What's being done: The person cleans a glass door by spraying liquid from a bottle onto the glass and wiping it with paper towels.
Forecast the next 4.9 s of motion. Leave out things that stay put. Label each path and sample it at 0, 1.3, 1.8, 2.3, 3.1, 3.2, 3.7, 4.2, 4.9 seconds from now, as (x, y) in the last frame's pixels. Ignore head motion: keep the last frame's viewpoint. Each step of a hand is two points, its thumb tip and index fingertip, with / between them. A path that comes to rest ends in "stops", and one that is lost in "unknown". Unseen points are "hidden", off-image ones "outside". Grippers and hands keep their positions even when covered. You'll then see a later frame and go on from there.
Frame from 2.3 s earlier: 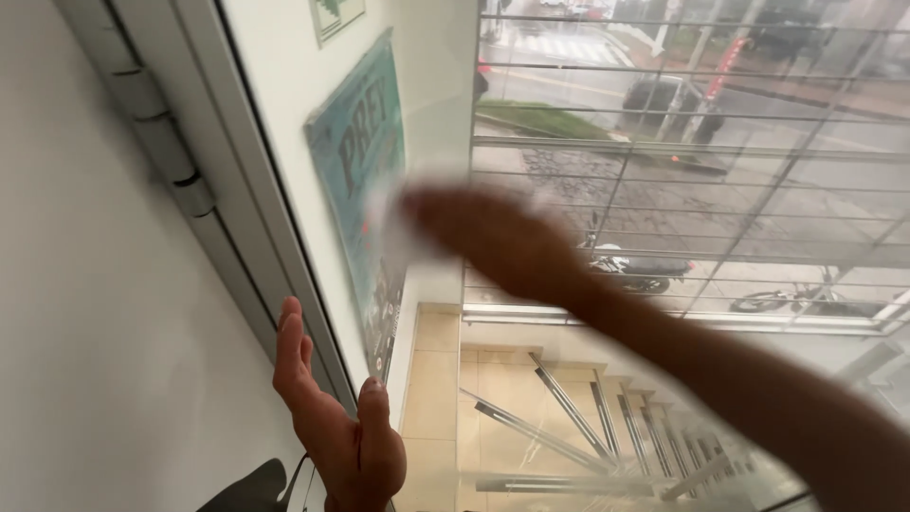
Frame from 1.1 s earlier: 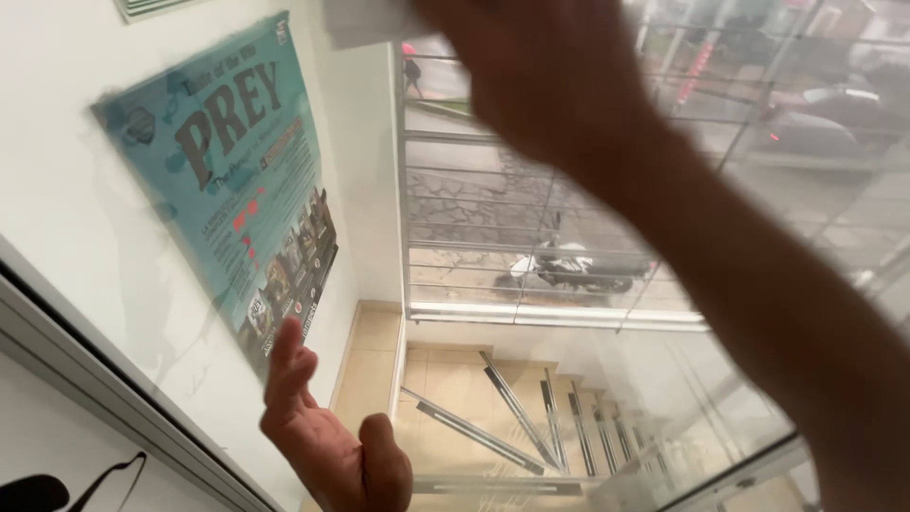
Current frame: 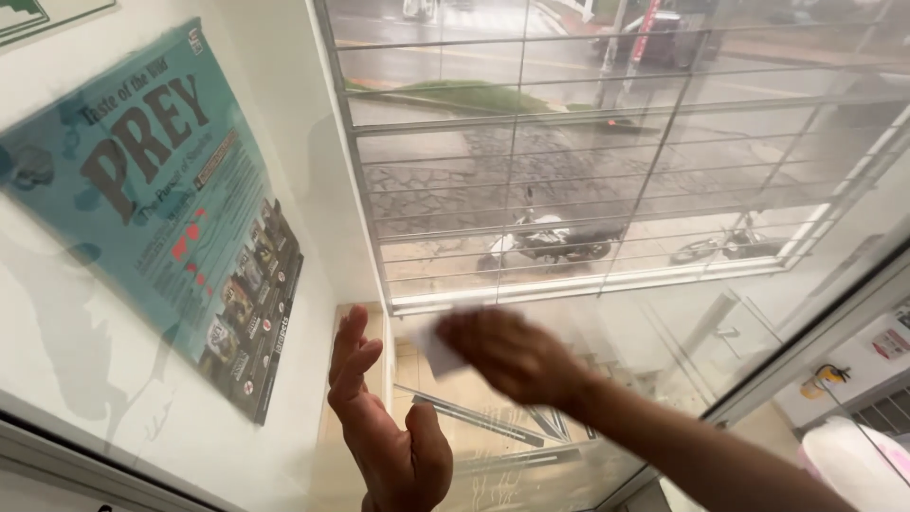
white paper towel: (448, 341) (611, 145) (552, 333) (697, 24) (691, 88) (717, 32) (645, 265) (802, 108) (714, 277)
left hand: (409, 406)/(381, 349) (458, 372)/(421, 332) (496, 368)/(488, 315) (514, 340)/(499, 314) (546, 350)/(529, 317) (545, 349)/(531, 316) (578, 335)/(569, 303) (586, 336)/(569, 305) (636, 316)/(610, 274)
right hand: (479, 352)/(449, 326) (627, 174)/(590, 172) (567, 347)/(543, 330) (776, 70)/(737, 18) (724, 108)/(697, 85) (785, 54)/(746, 32) (655, 277)/(631, 274) (713, 178)/(778, 123) (655, 309)/(717, 272)

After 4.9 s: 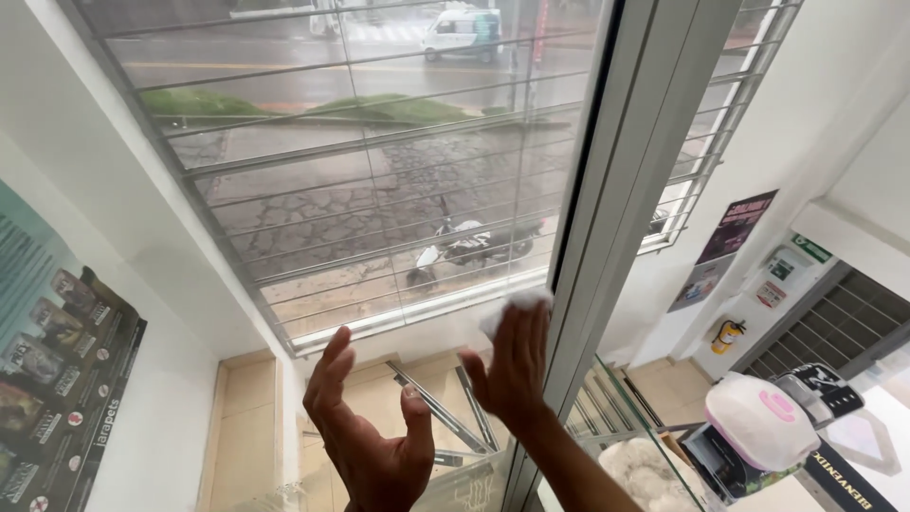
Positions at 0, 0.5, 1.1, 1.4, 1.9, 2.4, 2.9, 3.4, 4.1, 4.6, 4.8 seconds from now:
white paper towel: (515, 313) (545, 147) outside outside outside outside hidden outside hidden hidden hidden
left hand: (402, 393)/(348, 355) (414, 391)/(322, 349) (405, 396)/(307, 361) (362, 407)/(244, 377) (135, 450)/outside outside outside outside outside unknown
right hand: (463, 360)/(513, 308) (468, 243)/(551, 144) (481, 2)/outside (305, 31)/outside (22, 3)/outside outside unknown

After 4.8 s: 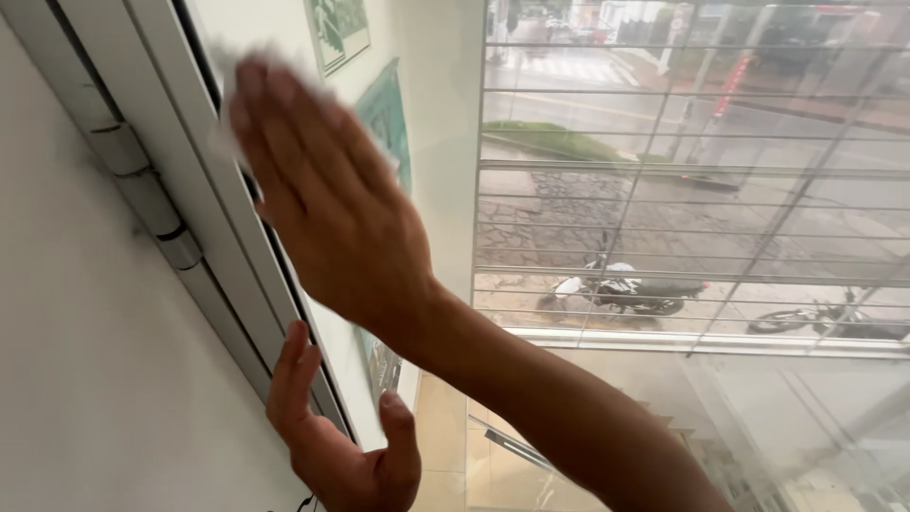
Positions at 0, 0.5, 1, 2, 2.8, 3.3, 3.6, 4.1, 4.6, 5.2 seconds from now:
white paper towel: (284, 114) (664, 91) (339, 190) (442, 458) (471, 488) outside outside (421, 331) (383, 308) (372, 453)
left hand: (380, 397)/(313, 352) (377, 431)/(332, 361) (355, 459)/(315, 414) (391, 477)/(362, 420) (427, 473)/(429, 465) outside outside (385, 507)/(386, 461) outside/(361, 478) outside
right hand: (263, 172)/(240, 96) (629, 151)/(649, 77) (322, 221)/(291, 192) (441, 466)/(424, 435) (498, 457)/(498, 440) (487, 510)/(483, 511) (496, 481)/(451, 449) (422, 337)/(419, 344) (352, 328)/(344, 320) (366, 460)/(356, 445)

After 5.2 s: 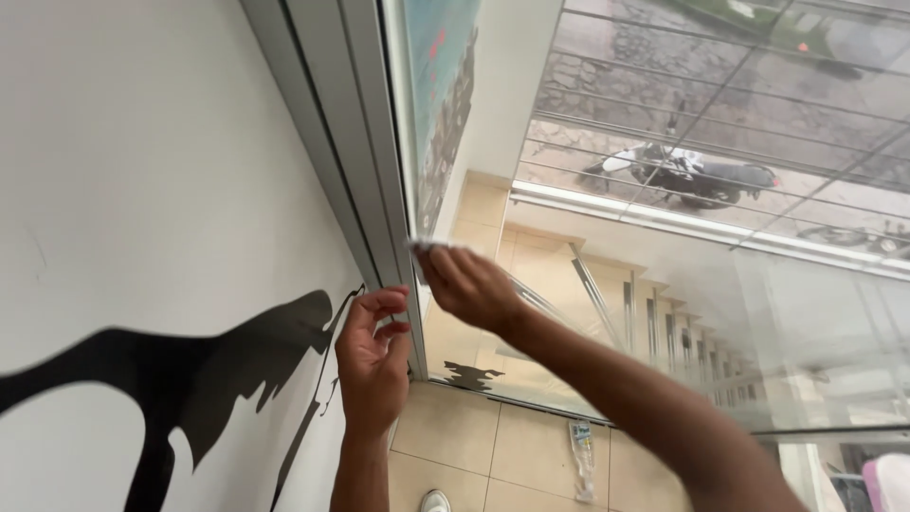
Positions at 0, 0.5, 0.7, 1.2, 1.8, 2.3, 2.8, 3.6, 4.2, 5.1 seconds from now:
white paper towel: (431, 256) (456, 159) (512, 104) (489, 296) (518, 282) (548, 238) (535, 315) (577, 294) (719, 188) (760, 187)
left hand: (402, 334)/(403, 304) (396, 366)/(401, 333) (401, 361)/(405, 328) (423, 348)/(433, 320) (441, 352)/(455, 324) (457, 352)/(472, 321) (479, 345)/(493, 312) (493, 343)/(507, 308) (509, 347)/(522, 310) (526, 348)/(529, 330)
right hand: (423, 261)/(417, 245) (453, 184)/(444, 181) (485, 127)/(489, 97) (479, 304)/(478, 297) (521, 296)/(516, 284) (542, 252)/(540, 245) (519, 319)/(522, 309) (576, 302)/(576, 298) (703, 216)/(706, 212) (768, 213)/(720, 194)

